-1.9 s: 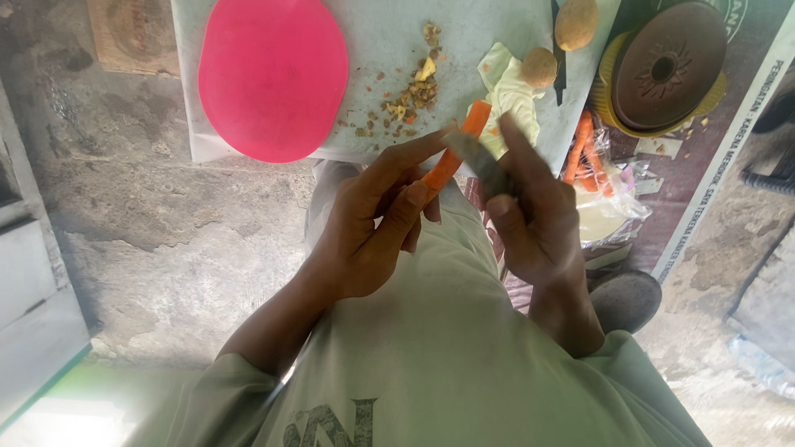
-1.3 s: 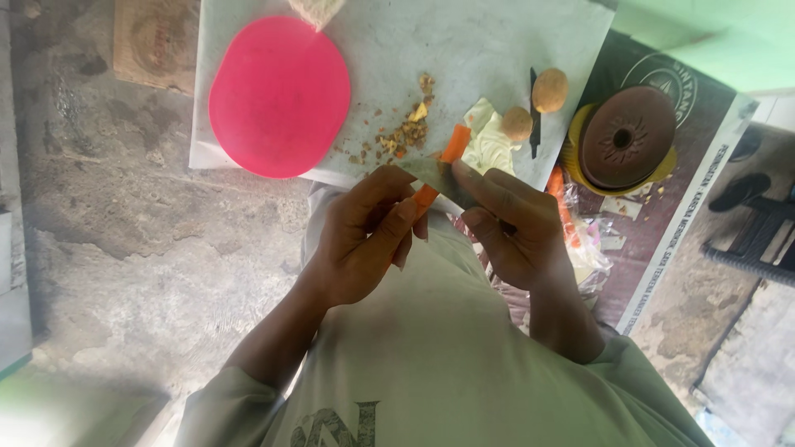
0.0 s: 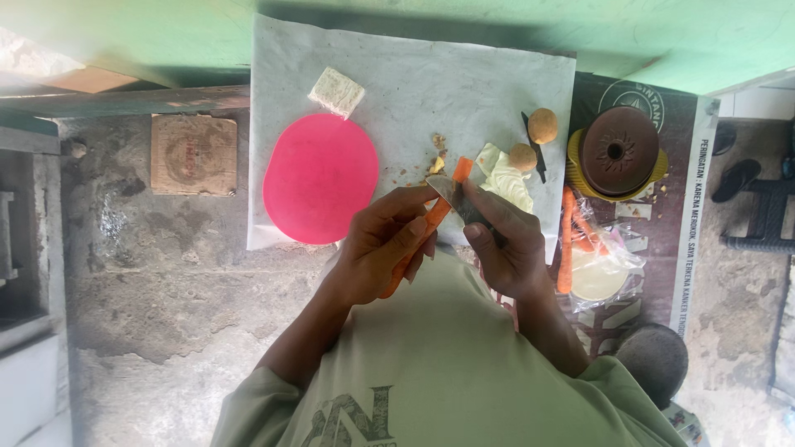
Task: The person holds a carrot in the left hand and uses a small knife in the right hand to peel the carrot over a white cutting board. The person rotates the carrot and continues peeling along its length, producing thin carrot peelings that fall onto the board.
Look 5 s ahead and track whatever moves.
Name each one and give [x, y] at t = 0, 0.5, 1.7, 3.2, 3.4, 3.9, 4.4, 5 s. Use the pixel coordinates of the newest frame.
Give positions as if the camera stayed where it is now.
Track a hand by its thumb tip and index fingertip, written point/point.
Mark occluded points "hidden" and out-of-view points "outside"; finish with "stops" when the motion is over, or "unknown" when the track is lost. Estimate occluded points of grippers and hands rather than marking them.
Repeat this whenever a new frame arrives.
orange carrot: [430, 221] [418, 225] [412, 213] [395, 216] [395, 220] [390, 213] [381, 217] [363, 214]
small steel knife with dark handle: [467, 209] [454, 216] [466, 215] [461, 216] [460, 211] [456, 194] [443, 229] [439, 227]
left hand: [417, 220]/[440, 193] [406, 224]/[428, 196] [415, 224]/[419, 199] [398, 223]/[405, 207] [399, 225]/[405, 205] [392, 216]/[393, 197] [404, 216]/[407, 207] [402, 216]/[397, 213]
right hand: [468, 227]/[471, 185] [453, 234]/[466, 191] [468, 232]/[477, 176] [470, 231]/[453, 191] [471, 230]/[454, 190] [462, 214]/[454, 176] [453, 243]/[438, 193] [447, 240]/[432, 197]

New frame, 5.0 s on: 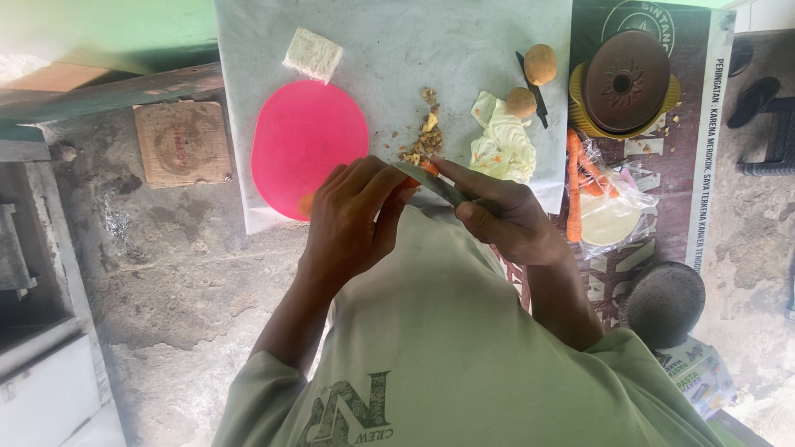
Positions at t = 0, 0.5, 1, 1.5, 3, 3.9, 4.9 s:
orange carrot: [368, 190] [373, 184] [372, 184] [372, 184] [387, 198] [403, 201] [415, 224]
small steel knife with dark handle: [452, 195] [451, 187] [451, 188] [450, 182] [462, 150] [443, 218] [456, 238]
left hand: [411, 187]/[405, 185] [416, 181]/[414, 168] [414, 182]/[415, 166] [413, 182]/[413, 167] [390, 199]/[395, 160] [409, 209]/[401, 186] [417, 233]/[408, 211]
right hand: [462, 209]/[442, 162] [462, 204]/[445, 157] [466, 201]/[440, 157] [465, 197]/[439, 158] [459, 152]/[459, 111] [460, 233]/[428, 180] [486, 251]/[437, 215]

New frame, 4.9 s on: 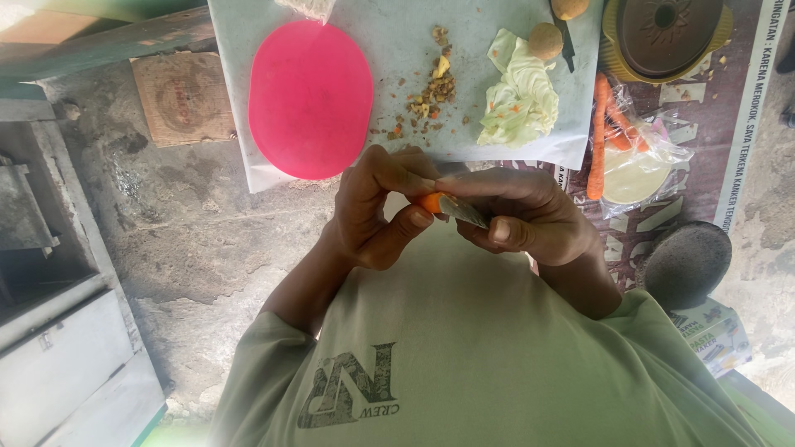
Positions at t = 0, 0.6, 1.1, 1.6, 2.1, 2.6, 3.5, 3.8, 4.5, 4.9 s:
orange carrot: [425, 200] [433, 207] [437, 211] [433, 208] [435, 209] [431, 215] [428, 195] [428, 201] [428, 213] [425, 179]
small steel knife with dark handle: [471, 215] [481, 223] [484, 224] [479, 226] [478, 223] [473, 228] [463, 214] [460, 219] [476, 218] [483, 188]
left hand: [427, 210]/[417, 185] [431, 211]/[428, 191] [426, 214]/[433, 197] [416, 208]/[427, 198] [417, 208]/[432, 199] [416, 202]/[427, 206] [415, 170]/[431, 207] [418, 171]/[427, 217] [432, 170]/[429, 223] [419, 155]/[439, 182]
right hand: [505, 230]/[450, 189] [514, 229]/[458, 196] [513, 231]/[456, 195] [511, 233]/[458, 198] [509, 230]/[461, 200] [506, 235]/[456, 208] [491, 235]/[457, 189] [490, 239]/[458, 200] [505, 231]/[456, 192] [501, 210]/[480, 154]

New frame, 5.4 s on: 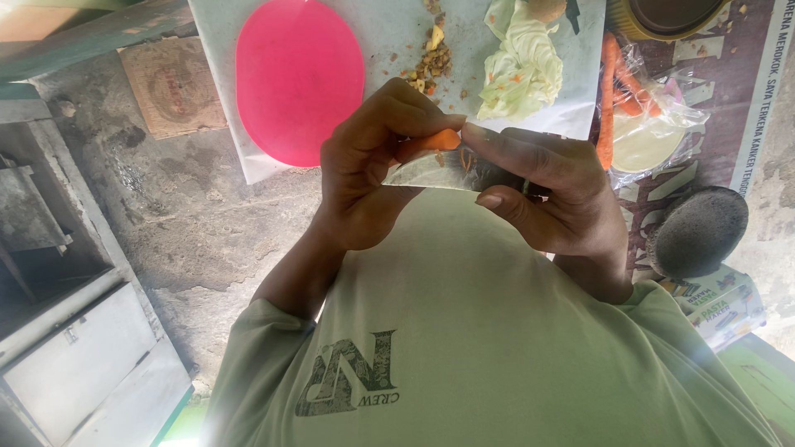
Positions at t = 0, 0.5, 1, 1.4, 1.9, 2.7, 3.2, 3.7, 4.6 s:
orange carrot: [422, 145] [431, 140] [421, 143] [432, 149] [432, 147] [429, 127] [422, 126] [402, 153] [397, 125]
small steel knife with dark handle: [470, 173] [467, 169] [488, 155] [466, 181] [461, 180] [451, 158] [449, 148] [465, 69] [468, 42]
left hand: [439, 183]/[447, 134] [426, 170]/[447, 113] [427, 146]/[452, 119] [421, 148]/[437, 137] [421, 149]/[437, 136] [415, 141]/[432, 119] [411, 135]/[423, 118] [388, 131]/[415, 123] [372, 111]/[412, 80]
right hand: [478, 202]/[475, 134] [478, 194]/[474, 135] [492, 185]/[493, 117] [477, 208]/[469, 149] [471, 203]/[459, 151] [458, 174]/[453, 130] [453, 169]/[457, 122] [483, 107]/[476, 64] [469, 71]/outside

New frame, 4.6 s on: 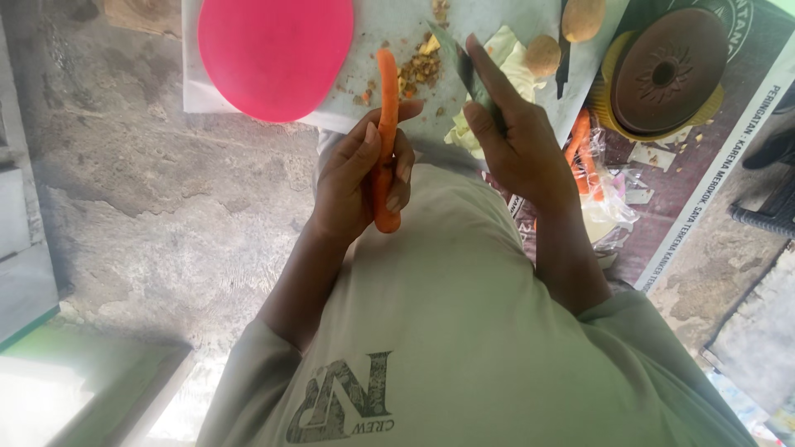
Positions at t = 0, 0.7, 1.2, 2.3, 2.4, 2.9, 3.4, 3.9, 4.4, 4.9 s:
orange carrot: [388, 142] [412, 133] [438, 138] [426, 156] [426, 157] [421, 174] [427, 162] [425, 158] [432, 158] [441, 163]
small steel knife with dark handle: [476, 84] [507, 104] [504, 149] [483, 155] [482, 155] [481, 151] [474, 148] [496, 139] [499, 125] [560, 116]
left hand: [368, 120]/[415, 102] [391, 105]/[443, 107] [428, 136]/[448, 82] [452, 169]/[453, 105] [449, 163]/[452, 107] [439, 157]/[447, 132] [451, 164]/[457, 125] [435, 148]/[449, 114] [443, 155]/[456, 124] [449, 153]/[470, 119]
right hand: [469, 112]/[479, 42] [508, 123]/[494, 73] [495, 168]/[517, 90] [477, 175]/[479, 109] [478, 176]/[497, 100] [473, 169]/[486, 120] [471, 171]/[482, 111] [485, 161]/[528, 81] [492, 146]/[514, 87] [538, 138]/[584, 81]

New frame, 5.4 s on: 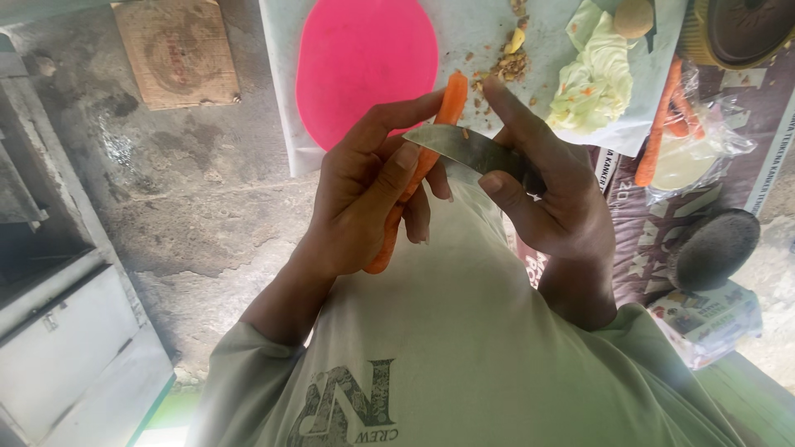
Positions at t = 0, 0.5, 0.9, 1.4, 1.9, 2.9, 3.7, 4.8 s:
orange carrot: [417, 170] [434, 166] [437, 165] [433, 168] [404, 159] [413, 145] [407, 153] [432, 121]
small steel knife with dark handle: [493, 156] [500, 152] [496, 155] [493, 139] [501, 101] [468, 124] [461, 128] [500, 60]
left hand: [408, 142]/[437, 94] [417, 153]/[452, 110] [417, 154]/[453, 112] [419, 158]/[448, 127] [397, 130]/[420, 113] [420, 150]/[412, 90] [409, 140]/[411, 119] [424, 135]/[428, 67]
right hand: [483, 174]/[503, 85] [494, 177]/[510, 96] [493, 179]/[506, 106] [493, 159]/[497, 102] [496, 109]/[511, 69] [459, 150]/[460, 86] [453, 154]/[463, 82] [508, 91]/[523, 32]

